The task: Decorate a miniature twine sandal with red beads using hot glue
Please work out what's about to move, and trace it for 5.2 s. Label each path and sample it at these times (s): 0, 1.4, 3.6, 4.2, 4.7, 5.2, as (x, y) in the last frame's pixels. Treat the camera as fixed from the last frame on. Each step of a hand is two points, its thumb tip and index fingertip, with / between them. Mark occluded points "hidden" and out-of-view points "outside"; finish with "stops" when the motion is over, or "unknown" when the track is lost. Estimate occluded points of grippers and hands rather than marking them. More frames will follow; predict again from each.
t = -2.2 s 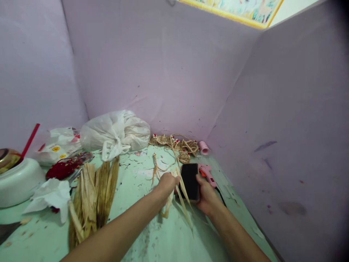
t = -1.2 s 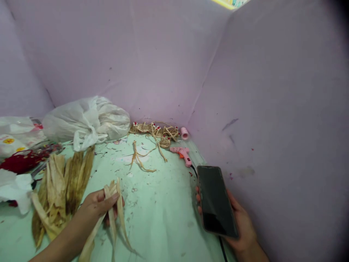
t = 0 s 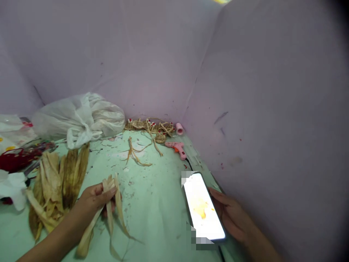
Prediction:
black smartphone: (203, 207) (197, 206) (215, 199) stops
bunch of thin pale corn husk strips: (110, 207) (111, 209) (117, 199) (116, 203) (117, 203) (124, 200)
left hand: (121, 188)/(118, 198) (123, 191)/(118, 200) (126, 194)/(122, 194) (123, 182)/(120, 191) (123, 183)/(118, 189) (121, 183)/(116, 191)
right hand: (209, 191)/(201, 188) (201, 192)/(194, 186) (118, 179)/(114, 185) (125, 175)/(120, 183) (113, 184)/(117, 185) (125, 175)/(126, 181)

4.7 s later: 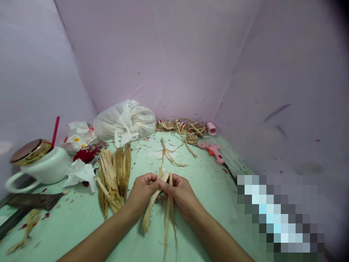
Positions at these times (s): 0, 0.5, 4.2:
bunch of thin pale corn husk strips: (162, 198) (168, 196) (163, 189)
left hand: (165, 180)/(160, 185) (164, 180)/(159, 187) (175, 197)/(165, 203)
right hand: (159, 180)/(160, 182) (167, 172)/(167, 179) unknown

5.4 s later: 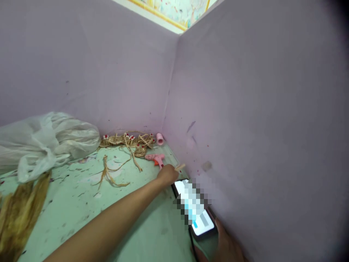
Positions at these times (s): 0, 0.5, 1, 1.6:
black smartphone: (194, 208) (183, 201) (169, 191) (160, 185)
bunch of thin pale corn husk strips: (178, 170) hidden hidden (134, 137)

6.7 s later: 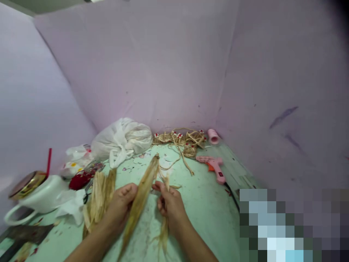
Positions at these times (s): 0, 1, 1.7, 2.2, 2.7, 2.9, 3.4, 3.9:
bunch of thin pale corn husk strips: (165, 210) (160, 198) (164, 193) stops
wide yellow-brown corn husk: hidden (150, 227) (157, 217) (156, 218) (156, 219) stops
black-handled scissors: hidden hidden (73, 207) (74, 208) (73, 200) (76, 199) (58, 192) (14, 193)
crumpled white tissue: (72, 205) (72, 205) (46, 234) (35, 233) (23, 233) (23, 233) (37, 218) (50, 221)
right hand: (159, 179)/(154, 185) (145, 203)/(150, 200) (148, 199)/(155, 196) (147, 200)/(154, 197) (148, 200)/(154, 197) stops

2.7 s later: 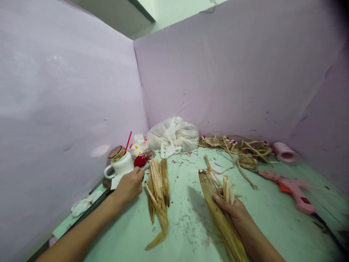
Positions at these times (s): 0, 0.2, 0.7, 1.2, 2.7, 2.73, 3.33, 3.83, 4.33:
bunch of thin pale corn husk strips: (228, 193) (228, 193) (229, 194) (229, 194) (245, 187) (244, 187) (245, 189) (251, 192) (242, 196)
wide yellow-brown corn husk: (220, 215) (221, 216) (221, 216) (221, 216) (237, 211) (236, 211) (245, 220) (258, 224) (250, 222)
black-handled scissors: (142, 172) (142, 173) (135, 163) (121, 154) (219, 196) (219, 197) (197, 190) (195, 195) (198, 196)
crumpled white tissue: (116, 183) (116, 183) (126, 176) (132, 181) stops
left hand: (138, 181)/(142, 179) (141, 183)/(141, 186) (130, 159)/(130, 164) (115, 153)/(115, 159) (218, 198)/(220, 198) (219, 198)/(220, 199) (206, 193)/(205, 191) (197, 205)/(199, 205) (201, 206)/(197, 203)
right hand: (213, 194)/(214, 194) (213, 193)/(214, 194) (213, 195)/(214, 193) (213, 195)/(213, 194) (227, 189)/(227, 189) (226, 189)/(227, 189) (228, 191)/(233, 195) (235, 191)/(249, 207) (228, 196)/(245, 211)

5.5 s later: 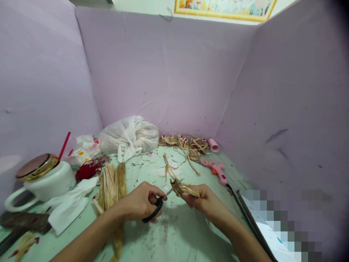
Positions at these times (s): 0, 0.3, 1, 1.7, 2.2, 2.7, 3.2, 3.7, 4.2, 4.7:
bunch of thin pale corn husk strips: (189, 190) (189, 193) (156, 156) (118, 142) (189, 176) (193, 200) (197, 209) (196, 208) (193, 210) (193, 211)
wide yellow-brown corn husk: (184, 193) (181, 195) (148, 160) (117, 148) (194, 213) (181, 222) (173, 226) (172, 227) stops
black-handled scissors: (159, 202) (160, 204) (130, 177) (108, 167) (149, 188) (131, 185) stops
pile of dried corn husks: (111, 191) (111, 191) (111, 191) (111, 191) (111, 191) (105, 197) (104, 201) stops
left hand: (162, 215)/(166, 210) (162, 216)/(167, 210) (135, 184)/(139, 173) (116, 168)/(115, 161) (154, 184)/(151, 183) (128, 185)/(129, 185) (178, 198)/(170, 202) (179, 201)/(174, 196) (180, 203)/(177, 202) (181, 208)/(180, 204)
right hand: (181, 195)/(194, 209) (181, 198)/(193, 210) (150, 160)/(152, 168) (120, 149)/(123, 152) (176, 180)/(180, 186) (181, 184)/(182, 191) (180, 195)/(182, 199) (180, 197)/(184, 200) (176, 201)/(182, 206) (175, 206)/(182, 207)

